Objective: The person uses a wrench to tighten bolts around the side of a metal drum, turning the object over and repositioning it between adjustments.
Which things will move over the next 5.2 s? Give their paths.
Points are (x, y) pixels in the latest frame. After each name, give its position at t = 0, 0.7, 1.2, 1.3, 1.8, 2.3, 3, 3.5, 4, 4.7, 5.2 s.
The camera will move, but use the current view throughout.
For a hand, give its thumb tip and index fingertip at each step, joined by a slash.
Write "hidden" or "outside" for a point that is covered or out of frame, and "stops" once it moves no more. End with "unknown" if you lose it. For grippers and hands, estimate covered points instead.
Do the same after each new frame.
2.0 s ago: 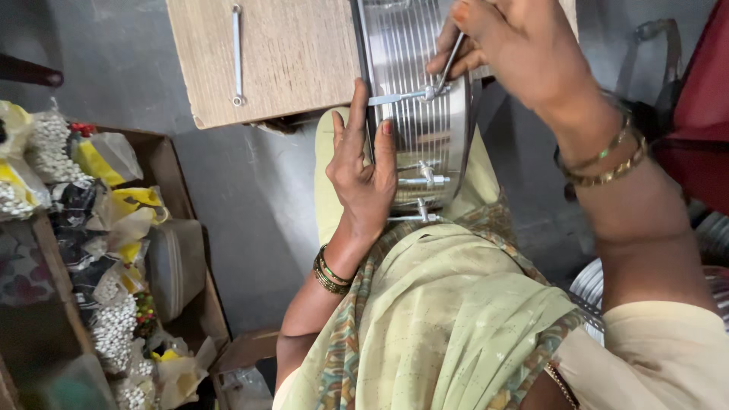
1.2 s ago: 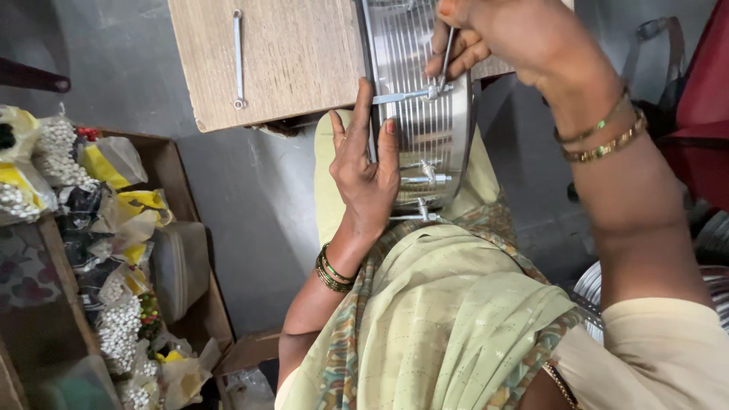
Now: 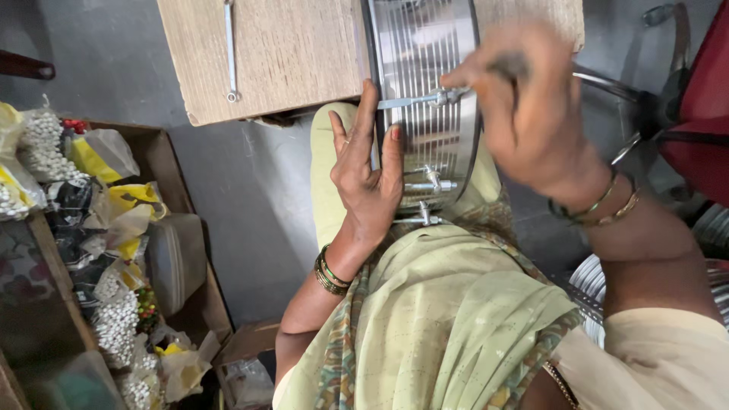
ribbed steel drum: (426, 99) (427, 100) (428, 100) (428, 100) (432, 99) (427, 100) (419, 97) (389, 91) (340, 113) (365, 86) (398, 72)
steel open-ended wrench: (492, 73) (487, 73) (494, 41) (507, 69) (471, 44) (477, 51) (459, 31) outside hidden hidden hidden
left hand: (392, 127)/(369, 88) (396, 128)/(370, 87) (395, 127)/(372, 87) (394, 129)/(369, 89) (402, 125)/(380, 84) (397, 126)/(372, 85) (404, 4)/outside (334, 39)/(304, 4) (245, 107)/(228, 78) (297, 139)/(262, 98) (352, 119)/(308, 79)
right hand: (486, 67)/(488, 46) (483, 63)/(497, 38) (512, 17)/(492, 25) (499, 60)/(510, 35) outside/(458, 15) (472, 32)/outside (453, 0)/outside outside (450, 73)/(447, 76) (454, 31)/(433, 34) (460, 34)/(458, 33)

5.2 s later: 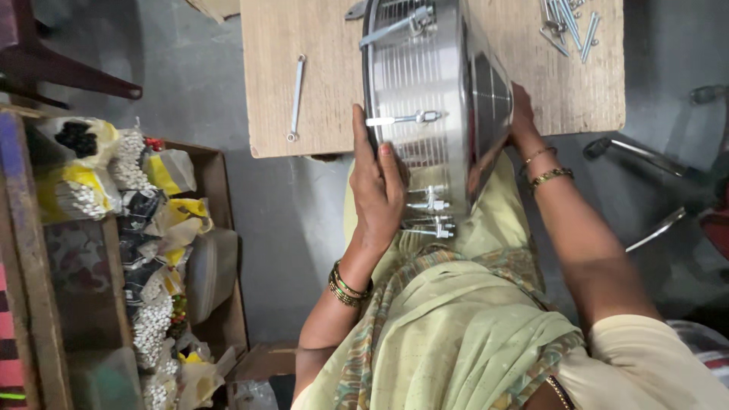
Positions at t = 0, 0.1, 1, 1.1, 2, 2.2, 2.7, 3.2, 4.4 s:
ribbed steel drum: (428, 112) (433, 114) (456, 111) (455, 111) (461, 113) (459, 112) (459, 115) (461, 106) (474, 118)
steel open-ended wrench: hidden hidden (532, 180) (519, 196) (523, 214) (492, 213) (502, 159) (505, 195) (540, 149)
left hand: (384, 146)/(352, 109) (391, 142)/(358, 102) (421, 123)/(397, 88) (419, 122)/(394, 87) (427, 127)/(403, 93) (424, 125)/(399, 92) (430, 130)/(404, 97) (429, 115)/(401, 78) (439, 139)/(418, 115)
right hand: (487, 87)/(486, 86) (507, 88)/(510, 79) (537, 186)/(559, 161) (518, 203)/(543, 182) (528, 211)/(549, 207) (490, 231)/(505, 236) (498, 147)/(505, 129) (498, 192)/(518, 188) (538, 158)/(569, 148)

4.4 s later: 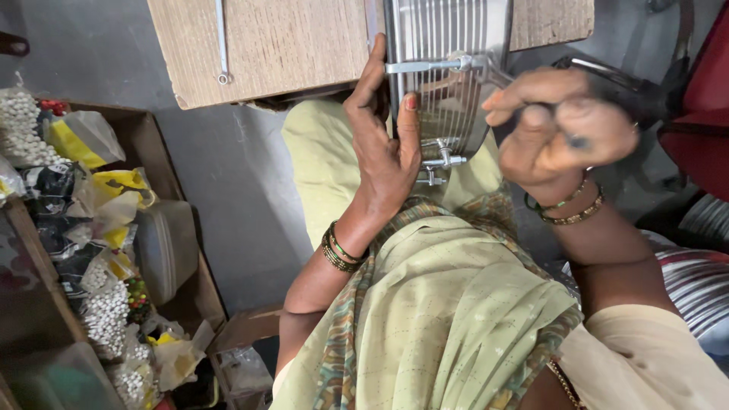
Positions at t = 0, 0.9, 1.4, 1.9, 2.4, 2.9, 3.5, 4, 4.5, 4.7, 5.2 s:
ribbed steel drum: (448, 66) (455, 71) (457, 75) stops
steel open-ended wrench: (533, 105) (539, 82) (578, 63) (493, 31) (546, 107) (587, 78) (496, 44) (534, 45) (586, 85) (540, 66) (586, 42)
left hand: (409, 97)/(380, 68) (413, 106)/(391, 78) (418, 112)/(391, 69) (414, 113)/(388, 74) (415, 115)/(392, 78) (412, 119)/(391, 82) (415, 118)/(394, 82) (413, 113)/(390, 74) (412, 111)/(388, 70) (411, 115)/(388, 75) (413, 116)/(392, 76)
right hand: (531, 117)/(571, 101) (522, 66)/(563, 37) (577, 62)/(610, 24) outside/(489, 25) (543, 101)/(581, 88) (579, 71)/(643, 34) outside (528, 31)/outside (534, 64)/(564, 33) (526, 69)/(566, 25) (564, 23)/outside

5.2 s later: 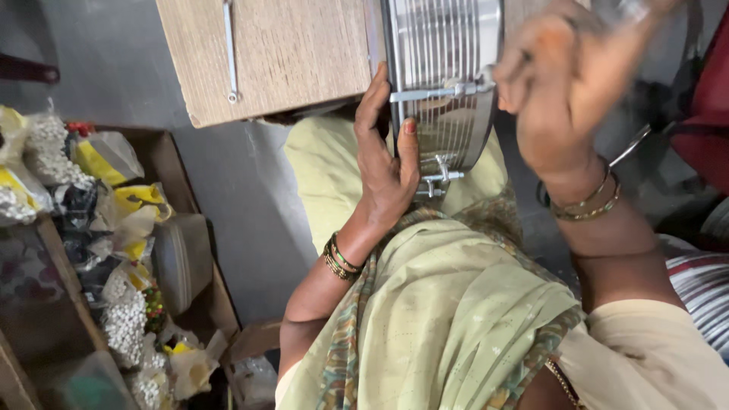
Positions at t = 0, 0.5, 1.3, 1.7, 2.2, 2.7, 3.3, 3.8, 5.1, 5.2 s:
ribbed steel drum: (442, 83) (441, 88) (452, 90) (446, 90) (452, 91) (449, 89) (443, 88) (460, 91) (433, 84) (438, 85)
steel open-ended wrench: (560, 43) (474, 52) (584, 90) (549, 102) (523, 88) (543, 114) (520, 50) (588, 65) (478, 46) (477, 44)
left hand: (405, 120)/(381, 84) (404, 123)/(382, 87) (415, 136)/(393, 103) (405, 135)/(382, 102) (413, 139)/(391, 105) (409, 132)/(388, 95) (405, 125)/(383, 89) (415, 141)/(396, 109) (400, 118)/(372, 80) (404, 118)/(377, 80)
right hand: (538, 26)/outside (471, 2)/(469, 37) (592, 100)/(672, 42) (540, 112)/(593, 66) (521, 75)/(566, 25) (533, 101)/(586, 64) (545, 13)/outside (605, 53)/(665, 2) outside/(479, 28) outside/(467, 45)

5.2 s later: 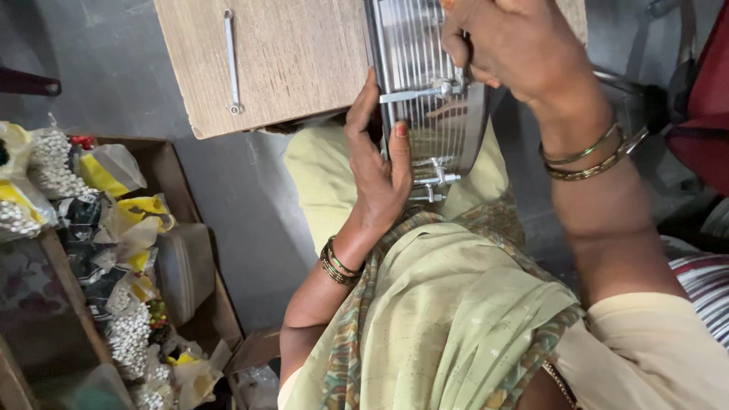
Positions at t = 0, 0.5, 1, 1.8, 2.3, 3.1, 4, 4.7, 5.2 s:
ribbed steel drum: (431, 89) (437, 89) (445, 86) (445, 84) (446, 82) (445, 96) (442, 90) (441, 89) (437, 84)
steel open-ended wrench: (467, 48) (494, 44) (521, 111) (501, 78) (491, 60) (472, 58) (462, 54) (461, 47) (476, 26)
left hand: (399, 122)/(370, 86) (403, 137)/(378, 101) (405, 139)/(384, 107) (410, 107)/(358, 54) (407, 42)/outside (399, 50)/(356, 4) (403, 55)/(377, 5) (395, 46)/outside (393, 38)/outside
right hand: (458, 5)/(458, 49) outside (511, 112)/(557, 91) (487, 68)/(506, 26) (479, 50)/outside (446, 26)/outside (442, 35)/outside (440, 26)/outside (455, 0)/outside

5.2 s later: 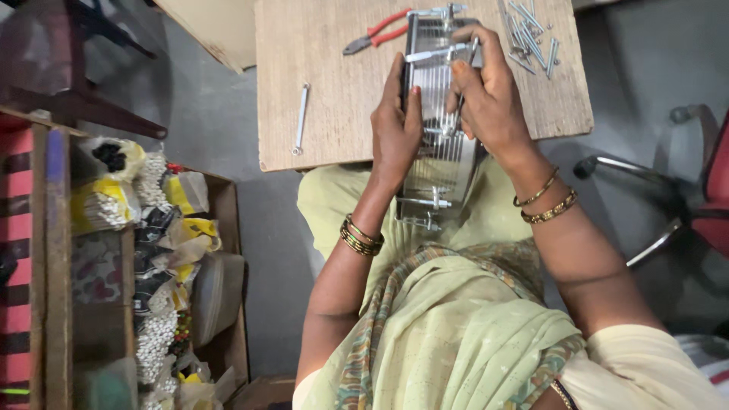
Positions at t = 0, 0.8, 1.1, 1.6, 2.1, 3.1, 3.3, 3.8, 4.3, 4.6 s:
ribbed steel drum: (442, 121) (453, 113) (453, 112) (458, 112) (455, 110) (453, 107) (448, 107) (445, 110) (450, 104) (452, 105)
steel open-ended wrench: (467, 77) (495, 131) (497, 98) (511, 100) (507, 126) (536, 113) (506, 168) (481, 99) (500, 158) (503, 108)
left hand: (414, 89)/(393, 53) (428, 85)/(409, 48) (429, 90)/(410, 58) (435, 90)/(415, 55) (425, 86)/(403, 54) (431, 110)/(408, 80) (428, 112)/(405, 82) (425, 106)/(402, 76) (430, 101)/(406, 70) (431, 102)/(407, 72)
right hand: (451, 59)/(451, 31) (486, 122)/(498, 104) (495, 75)/(500, 56) (514, 68)/(528, 46) (503, 122)/(522, 107) (543, 106)/(562, 76) (504, 167)/(522, 164) (478, 84)/(478, 65) (496, 160)/(515, 153) (498, 99)/(505, 78)

